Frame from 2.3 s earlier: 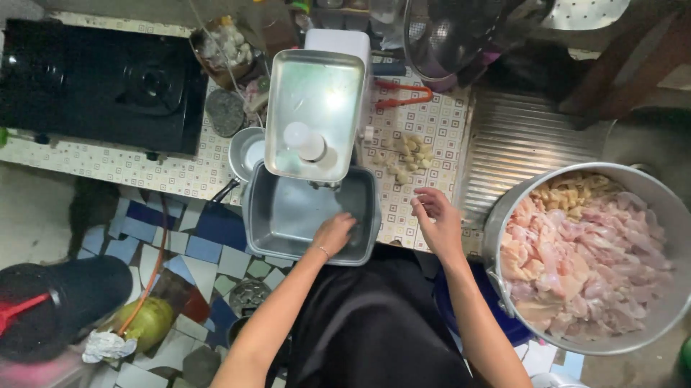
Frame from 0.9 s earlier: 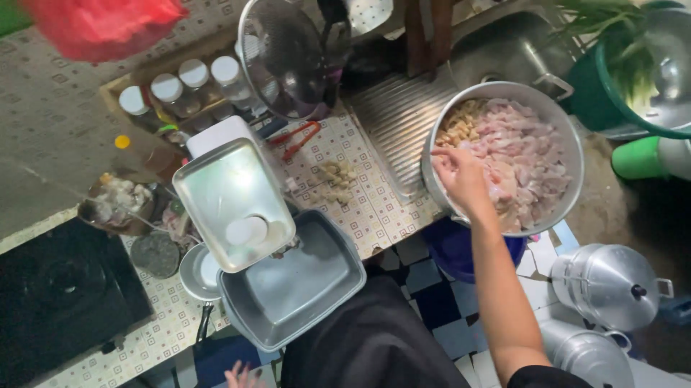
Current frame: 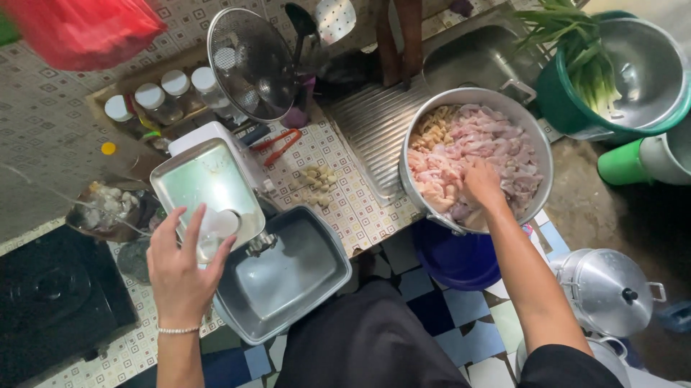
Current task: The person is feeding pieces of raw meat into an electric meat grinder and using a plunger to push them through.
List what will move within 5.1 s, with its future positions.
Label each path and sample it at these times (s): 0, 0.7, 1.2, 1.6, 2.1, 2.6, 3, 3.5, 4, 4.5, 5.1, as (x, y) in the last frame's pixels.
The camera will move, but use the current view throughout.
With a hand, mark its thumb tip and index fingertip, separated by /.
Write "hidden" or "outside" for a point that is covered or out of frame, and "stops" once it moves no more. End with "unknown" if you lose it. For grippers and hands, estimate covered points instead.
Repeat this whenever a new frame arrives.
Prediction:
white plastic plunger: (219, 224) (202, 228) (147, 328) (120, 378) (110, 376) (185, 225) (201, 219) (218, 225) (208, 224) (203, 222) (217, 219)
long strip of raw chicken: (466, 178) (506, 106) (228, 202) (222, 225) (196, 232) hidden hidden hidden hidden hidden hidden
left hand: (231, 240)/(202, 207) (213, 231)/(175, 227) outside outside outside (155, 211)/(147, 212) (182, 182)/(197, 210) (195, 192)/(229, 231) (159, 202)/(211, 230) (145, 195)/(207, 222) (193, 183)/(232, 218)
right hand: (454, 181)/(462, 179) (538, 104)/(540, 109) (264, 169)/(283, 166) (219, 209)/(224, 202) (216, 227)/(184, 239) (327, 211)/(313, 192) (385, 236)/(380, 223) (347, 213)/(343, 205) (324, 186)/(323, 177) (432, 159)/(434, 151) (433, 198)/(436, 192)

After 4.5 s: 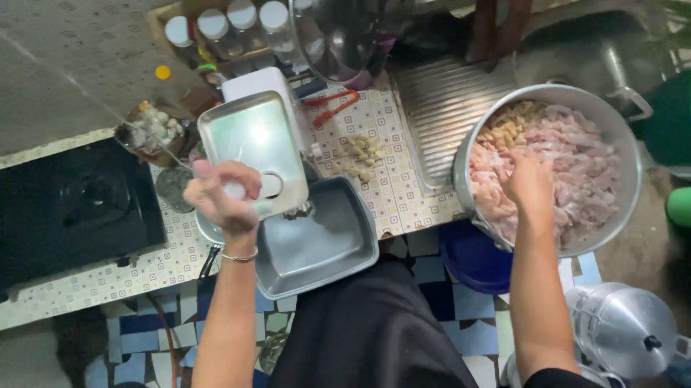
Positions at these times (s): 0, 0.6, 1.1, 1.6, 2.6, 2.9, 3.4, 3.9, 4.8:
white plastic plunger: (244, 189) (268, 186) (268, 187) (250, 197) (234, 269) (245, 274) (254, 269) (248, 265) (217, 269)
clump of raw chicken with yellowish skin: hidden (491, 194) (520, 188) (563, 142) (502, 140) (497, 140) (535, 140) (506, 198) (494, 192)
left hand: (195, 161)/(252, 199) (243, 151)/(276, 195) (237, 150)/(264, 188) (207, 160)/(238, 193) (157, 306)/(203, 315) (178, 315)/(218, 322) (186, 304)/(223, 308) (175, 293)/(218, 306) (132, 300)/(190, 312)
right hand: (497, 166)/(501, 158) (482, 206)/(488, 201) (517, 203)/(522, 197) (573, 159)/(569, 149) (503, 146)/(497, 135) (504, 141)/(511, 149) (548, 152)/(552, 145) (510, 204)/(518, 182) (502, 193)/(513, 201)

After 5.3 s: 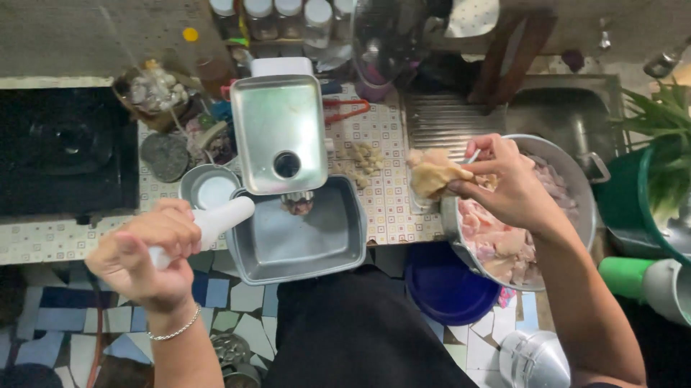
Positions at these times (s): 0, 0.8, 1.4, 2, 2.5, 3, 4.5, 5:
white plastic plunger: (201, 228) (98, 270) (101, 274) (137, 235) (170, 192) hidden (200, 164) (208, 167)
clump of raw chicken with yellowish skin: (434, 172) (269, 145) (266, 150) (262, 150) (262, 145) (213, 143) (266, 160) (265, 172)
left hand: (126, 237)/(183, 258) (16, 284)/(103, 299) (18, 288)/(105, 303) (56, 231)/(134, 262) (109, 179)/(173, 217) (289, 144)/(277, 176) (156, 145)/(217, 182) (239, 136)/(254, 186)
right hand: (452, 187)/(452, 181) (300, 156)/(300, 149) (307, 145)/(304, 136) (298, 176)/(295, 174) (299, 177)/(296, 174) (346, 174)/(345, 151) (280, 154)/(286, 155) (291, 145)/(301, 150)

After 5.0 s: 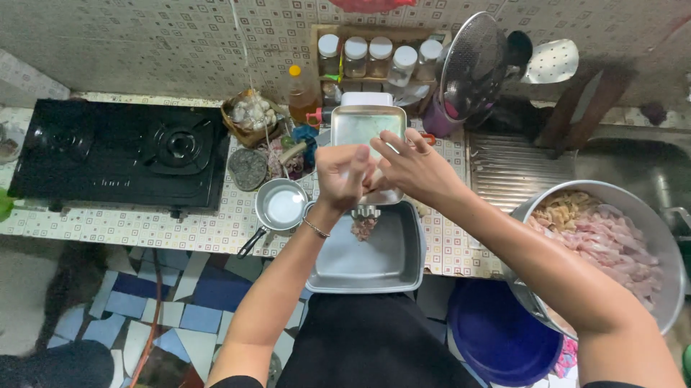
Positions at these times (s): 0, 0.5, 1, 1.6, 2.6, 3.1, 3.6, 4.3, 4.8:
white plastic plunger: (337, 166) (339, 170) (355, 174) (377, 174) (386, 174) (386, 176) (409, 173) (392, 168) (394, 164)
thick pink piece of raw chicken: hidden hidden hidden hidden hidden (636, 248) (635, 246) (657, 240) outside
left hand: (368, 144)/(365, 188) (304, 147)/(340, 181) (330, 143)/(353, 187) (324, 159)/(358, 189) (401, 135)/(380, 156) (395, 146)/(381, 161) (414, 135)/(395, 142) (415, 147)/(404, 153) (416, 131)/(399, 130)
right hand: (384, 162)/(393, 166) (401, 152)/(399, 131) (484, 207)/(489, 194) (422, 247)/(429, 251) (637, 263)/(640, 253) (618, 243)/(636, 237) (622, 241)/(628, 228) (678, 252)/(683, 242) outside

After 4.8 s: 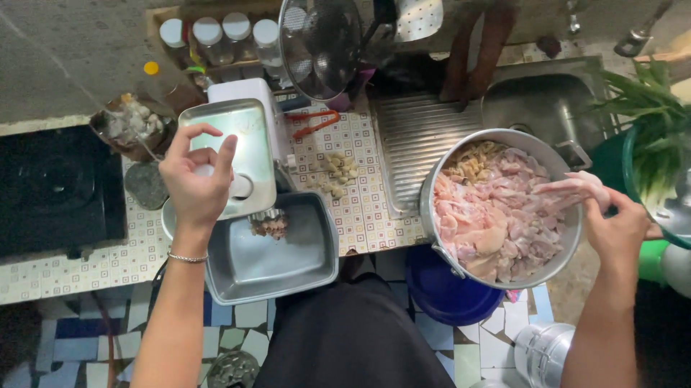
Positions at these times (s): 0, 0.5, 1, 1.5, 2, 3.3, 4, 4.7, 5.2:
white plastic plunger: (221, 180) (219, 180) (189, 177) (217, 177) (10, 216) (162, 182) (208, 176) (172, 184) (129, 204)
thick pink piece of raw chicken: (574, 190) (545, 194) (495, 178) (418, 159) (249, 152) (231, 117) stops
few peeled garlic cloves: hidden hidden hidden hidden hidden (334, 169) (341, 174) (362, 173) (168, 201)
left hand: (234, 138)/(220, 139) (251, 158)/(238, 154) (220, 151)/(207, 146) (245, 162)/(236, 155) (2, 218)/outside (193, 161)/(187, 167) (220, 156)/(217, 167) (187, 157)/(186, 166) (142, 168)/(147, 179)
right hand: (587, 194)/(592, 198) (556, 205)/(566, 197) (499, 184)/(510, 179) (406, 161)/(411, 165) (218, 152)/(219, 149) (346, 177)/(341, 168) (344, 183)/(344, 175) (359, 168)/(365, 165) (246, 189)/(238, 175)

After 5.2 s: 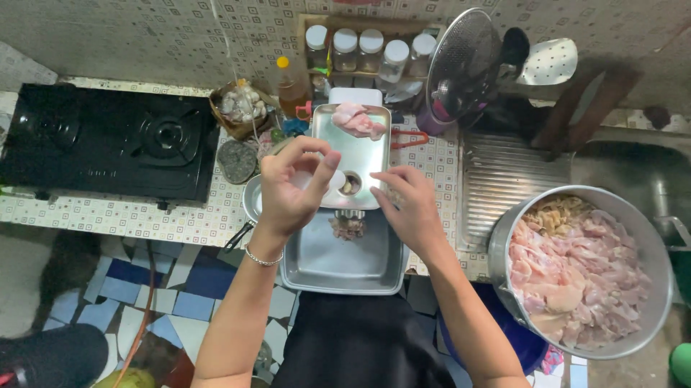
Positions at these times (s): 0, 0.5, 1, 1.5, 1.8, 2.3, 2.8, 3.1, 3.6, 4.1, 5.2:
white plastic plunger: (318, 180) (360, 182) (368, 181) (370, 183) (366, 185) (363, 184) (367, 188) (368, 188) (369, 187) (371, 190) (365, 192)
small pale piece of raw chicken: hidden hidden hidden hidden hidden hidden hidden hidden hidden (572, 277) (642, 286)
left hand: (341, 153)/(335, 163) (388, 162)/(385, 172) (377, 151)/(377, 156) (382, 156)/(379, 158) (375, 157)/(375, 163) (383, 160)/(373, 153) (372, 142)/(371, 141) (384, 154)/(379, 150) (376, 145)/(368, 145) (385, 157)/(374, 155) (382, 156)/(374, 160)
right hand: (373, 189)/(372, 175) (515, 243)/(522, 230) (534, 252)/(539, 239) (553, 261)/(558, 249) (556, 268)/(562, 256) (515, 280)/(520, 270) (521, 275)/(526, 265) (535, 279)/(541, 269) (572, 286)/(570, 277) (541, 282)/(561, 287) (647, 306)/(647, 302)

